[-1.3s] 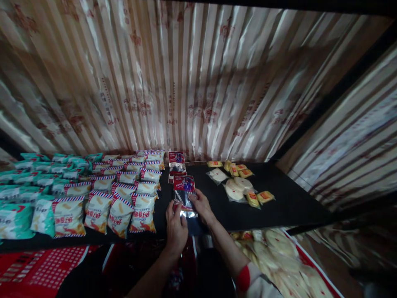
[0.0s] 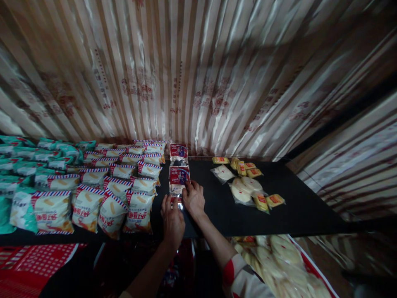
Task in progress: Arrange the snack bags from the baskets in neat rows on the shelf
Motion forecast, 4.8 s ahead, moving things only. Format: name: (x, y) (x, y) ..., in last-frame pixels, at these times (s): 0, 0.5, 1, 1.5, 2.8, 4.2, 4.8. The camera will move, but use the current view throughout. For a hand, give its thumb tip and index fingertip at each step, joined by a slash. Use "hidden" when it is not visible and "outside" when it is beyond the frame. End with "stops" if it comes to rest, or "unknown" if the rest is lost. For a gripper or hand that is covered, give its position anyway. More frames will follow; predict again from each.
red and silver foil snack packet: hidden hidden hidden hidden (146, 284) (191, 235) (182, 209)
left hand: (176, 211)/(179, 199) (175, 213)/(178, 200) (177, 213)/(178, 197) (140, 276)/(150, 269) (131, 283)/(134, 287) (177, 257)/(181, 238) (171, 230)/(174, 215)
right hand: (186, 189)/(186, 182) (176, 182)/(176, 173) (175, 181)/(175, 174) (153, 271)/(148, 269) (149, 293)/(151, 278) (199, 235)/(200, 227) (191, 215)/(193, 204)

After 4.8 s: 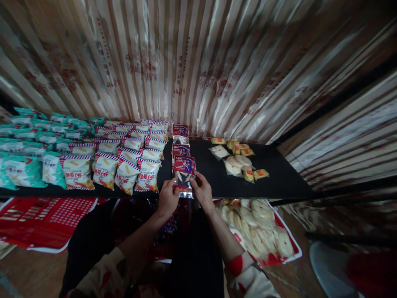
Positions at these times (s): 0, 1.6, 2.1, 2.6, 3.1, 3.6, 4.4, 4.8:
red and silver foil snack packet: hidden hidden hidden hidden hidden (153, 217) (183, 192) (201, 199)
left hand: (175, 189)/(177, 180) (181, 182)/(180, 173) (170, 220)/(177, 218) (143, 222)/(146, 220) (140, 226)/(144, 220) (147, 222)/(149, 221) (163, 200)/(160, 196) (193, 217)/(190, 210)
right hand: (191, 179)/(193, 172) (185, 174)/(185, 167) (179, 193)/(175, 190) (155, 217)/(152, 212) (153, 220)/(150, 224) (160, 215)/(156, 214) (205, 216)/(200, 217) (205, 215)/(198, 208)

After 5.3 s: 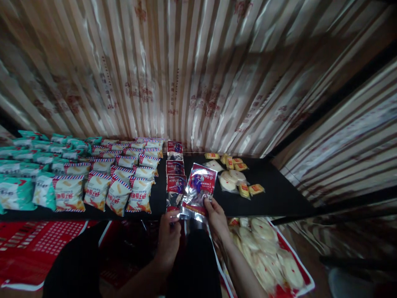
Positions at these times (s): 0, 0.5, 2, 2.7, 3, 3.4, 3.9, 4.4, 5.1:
red and silver foil snack packet: (198, 192) (186, 179) (183, 173) (178, 167) (176, 167) (175, 167) (174, 167) (174, 166) (174, 164)
left hand: (178, 222)/(179, 215) (180, 198)/(183, 189) unknown
right hand: (204, 198)/(202, 196) (190, 179)/(189, 178) (185, 166)/(187, 168) (181, 164)/(183, 162) (181, 166)/(183, 161) (177, 166)/(178, 160) (175, 167)/(176, 162) (178, 170)/(178, 165) (154, 245)/(152, 237)

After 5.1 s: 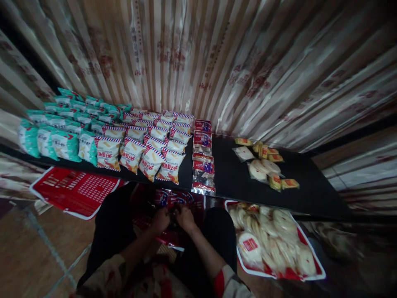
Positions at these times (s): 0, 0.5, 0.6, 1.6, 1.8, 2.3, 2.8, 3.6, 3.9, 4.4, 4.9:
red and silver foil snack packet: hidden hidden hidden (187, 227) (215, 241) (232, 224) (229, 199) (212, 173) (211, 174) (212, 175) (208, 169)
right hand: (178, 212)/(176, 205) (184, 210)/(184, 204) (183, 210)/(182, 206) (190, 221)/(189, 227) (215, 226)/(208, 226) (234, 221)/(226, 216) (232, 199)/(227, 195) (218, 178)/(215, 174) (217, 178)/(214, 174) (218, 177)/(215, 173) (200, 165)/(200, 158)

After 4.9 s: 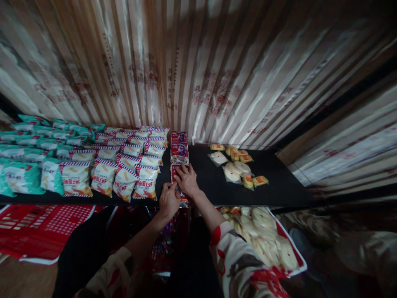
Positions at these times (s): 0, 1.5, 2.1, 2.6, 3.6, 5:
red and silver foil snack packet: (179, 180) (181, 188) stops
red and silver foil snack packet: hidden (157, 240) (164, 242) (194, 219) (188, 159) (168, 242)
left hand: (176, 193)/(176, 183) (149, 241)/(153, 243) (155, 227)/(160, 228) (179, 210)/(188, 195) (186, 171)/(181, 162) (155, 250)/(156, 247)
right hand: (176, 176)/(176, 169) (164, 242)/(163, 241) (168, 262)/(169, 257) (199, 229)/(194, 223) (194, 161)/(192, 165) (179, 246)/(176, 243)

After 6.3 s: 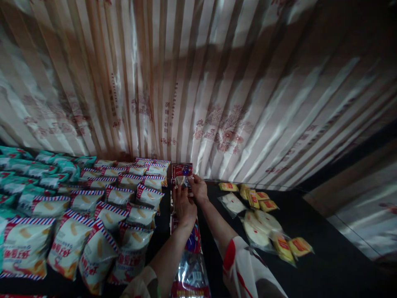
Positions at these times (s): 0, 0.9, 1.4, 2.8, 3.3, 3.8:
left hand: (187, 199)/(187, 188) (187, 198)/(184, 188) (186, 201)/(184, 189) outside unknown
right hand: (190, 178)/(189, 176) (184, 180)/(184, 175) (181, 181)/(181, 172) outside/(160, 290) outside unknown

